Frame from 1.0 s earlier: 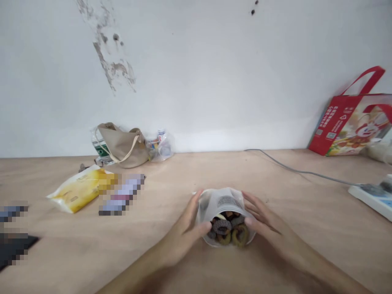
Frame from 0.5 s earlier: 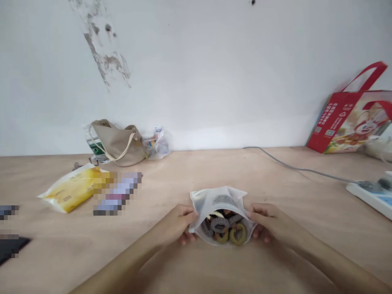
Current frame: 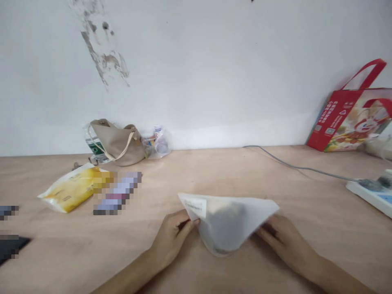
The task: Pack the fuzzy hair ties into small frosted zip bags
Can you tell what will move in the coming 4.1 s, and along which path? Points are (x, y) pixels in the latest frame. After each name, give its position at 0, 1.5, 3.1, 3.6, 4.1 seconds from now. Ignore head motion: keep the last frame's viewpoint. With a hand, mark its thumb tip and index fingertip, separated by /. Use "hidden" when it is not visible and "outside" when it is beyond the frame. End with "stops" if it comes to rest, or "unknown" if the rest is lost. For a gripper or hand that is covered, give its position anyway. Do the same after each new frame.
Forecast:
frosted zip bag: (225, 220) (207, 164) (220, 183) (204, 187) (217, 192)
left hand: (199, 220)/(205, 229) (200, 171)/(201, 175) (193, 183)/(195, 180) (200, 187)/(189, 171) (197, 189)/(197, 181)
right hand: (254, 225)/(244, 224) (218, 189)/(212, 183) (240, 190)/(232, 184) (228, 202)/(217, 190) (233, 200)/(222, 178)

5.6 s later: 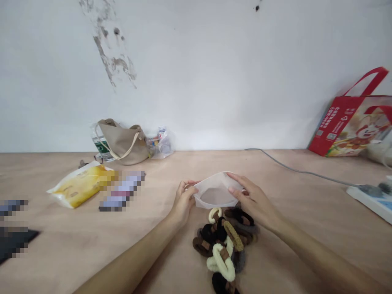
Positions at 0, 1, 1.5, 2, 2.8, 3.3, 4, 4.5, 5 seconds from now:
frosted zip bag: (216, 190) (215, 197) (221, 196) (216, 193) stops
black fuzzy hair tie: (239, 216) (224, 198) (193, 197) stops
black fuzzy hair tie: (219, 229) (219, 229) (219, 229) (218, 221) (207, 193) (207, 193) hidden hidden hidden
black fuzzy hair tie: (209, 234) (209, 234) (209, 234) (209, 234) (206, 237) (204, 197) hidden hidden hidden
cream fuzzy hair tie: (224, 261) (224, 261) (224, 261) (224, 261) (224, 261) (224, 261) (224, 261) (218, 257) (200, 202)
cream fuzzy hair tie: (228, 247) (228, 247) (228, 247) (228, 247) (228, 247) (228, 247) (228, 247) (228, 247) (221, 239)
left hand: (198, 190)/(193, 186) (192, 207)/(203, 205) (196, 208)/(203, 208) (194, 205)/(200, 205) (193, 204)/(198, 205) (188, 204)/(199, 204) stops
right hand: (233, 189)/(226, 176) (250, 214)/(239, 213) (250, 242)/(243, 240) (225, 231)/(215, 232) (214, 238)/(206, 241) (220, 248)/(212, 253) (235, 229)/(221, 228) (230, 271)/(222, 280) (229, 252)/(219, 255)

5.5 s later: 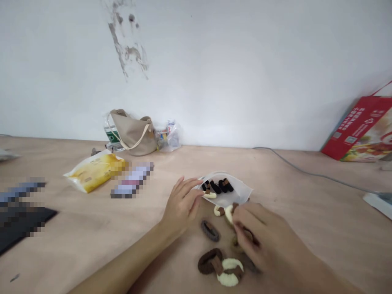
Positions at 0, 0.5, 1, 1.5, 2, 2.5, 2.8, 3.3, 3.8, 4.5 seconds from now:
cream fuzzy hair tie: (230, 213) (222, 192) (222, 192) (222, 192) (222, 192) (222, 192) hidden hidden hidden hidden
cream fuzzy hair tie: (230, 272) (227, 267) (220, 183) (220, 183) (220, 183) (220, 183) hidden hidden hidden hidden
cream fuzzy hair tie: (219, 210) (219, 210) (219, 210) (222, 213) (224, 216) (217, 216) (219, 196) (219, 196) hidden hidden
grey fuzzy hair tie: (210, 230) (210, 230) (210, 230) (210, 230) (210, 230) (210, 230) (210, 230) (199, 229) (214, 195) (214, 195)
grey fuzzy hair tie: (257, 212) (257, 212) (257, 212) (257, 212) (257, 212) (257, 212) (257, 212) (257, 212) (257, 213) (218, 203)
right hand: (243, 223)/(236, 231) (220, 270)/(234, 285) (224, 235)/(214, 231) (227, 235)/(214, 233) (223, 233)/(215, 236) (225, 224)/(220, 235) (218, 224)/(214, 230) (211, 241)/(204, 243) (263, 203)/(256, 199) (248, 193)/(247, 194)

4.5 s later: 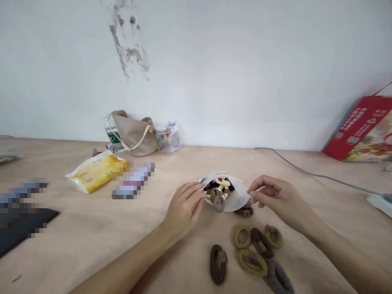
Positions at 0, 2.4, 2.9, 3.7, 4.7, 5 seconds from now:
frosted zip bag: (225, 191) (232, 196) (231, 197) (229, 196) (226, 195) (230, 198)
grey fuzzy hair tie: (279, 278) (276, 250) (216, 199) hidden hidden hidden
olive fuzzy hair tie: (252, 262) (252, 262) (247, 261) (229, 192) stops
brown fuzzy hair tie: (262, 243) (262, 243) (262, 243) hidden (218, 199) (217, 198)
left hand: (201, 198)/(207, 199) (206, 203)/(213, 204) (206, 202)/(213, 204) (204, 204)/(212, 203) (204, 206)/(213, 206) (207, 207)/(214, 207)
right hand: (249, 193)/(248, 194) (272, 254)/(266, 255) (258, 263)/(252, 267) (241, 218)/(230, 214) (234, 209)/(224, 202) (274, 219)/(262, 212)

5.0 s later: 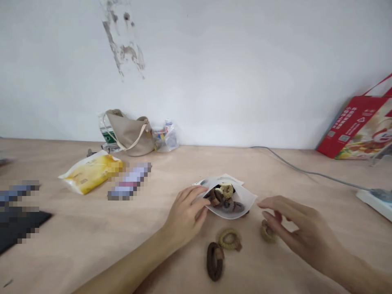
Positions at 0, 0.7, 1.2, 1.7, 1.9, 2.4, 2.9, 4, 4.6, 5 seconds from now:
frosted zip bag: (227, 197) (224, 194) (226, 188) (225, 187) (226, 189) (224, 188) (221, 188) (223, 211) (235, 222) (233, 233)
olive fuzzy hair tie: (269, 230) (224, 190) (224, 187) hidden hidden hidden hidden hidden hidden hidden
olive fuzzy hair tie: (229, 240) (229, 240) (229, 240) (226, 238) (233, 239) (214, 179) (214, 179) hidden hidden hidden
brown fuzzy hair tie: hidden hidden (240, 216) (236, 193) (236, 193) (236, 193) hidden hidden hidden hidden
brown fuzzy hair tie: (215, 261) (215, 261) (215, 261) (215, 261) (215, 261) (214, 260) (230, 185) hidden hidden hidden
left hand: (204, 206)/(211, 206) (204, 203)/(211, 203) (200, 197)/(206, 196) (200, 197)/(207, 195) (200, 197)/(207, 195) (200, 198)/(207, 196) (198, 197)/(206, 195) (204, 202)/(194, 200) (182, 189)/(183, 187) (242, 256)/(242, 212)
right hand: (269, 215)/(257, 209) (243, 205)/(233, 198) (249, 222)/(245, 225) (238, 241)/(233, 243) (238, 242)/(229, 239) (210, 283)/(222, 280) (253, 189)/(240, 186) (218, 202)/(212, 198) (274, 212)/(265, 212) (235, 270)/(224, 220)

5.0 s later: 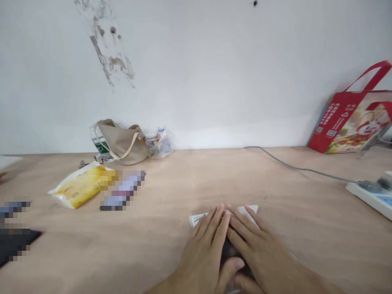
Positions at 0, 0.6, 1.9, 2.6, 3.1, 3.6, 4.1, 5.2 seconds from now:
frosted zip bag: (225, 238) (232, 243) (211, 211) (209, 202) (225, 201) (225, 204) (230, 203) (233, 213)
left hand: (235, 262)/(233, 216) (237, 259)/(231, 217) (246, 232)/(249, 228) (249, 229)/(246, 234) (206, 217)/(211, 224) (206, 207)/(207, 212) (208, 204)/(215, 190) (204, 201)/(205, 194)
right hand: (229, 277)/(216, 226) (234, 272)/(228, 217) (254, 217)/(248, 209) (246, 219)/(242, 210) (258, 210)/(261, 205) (257, 219)/(251, 209) (254, 219)/(250, 209) (259, 210)/(265, 220)

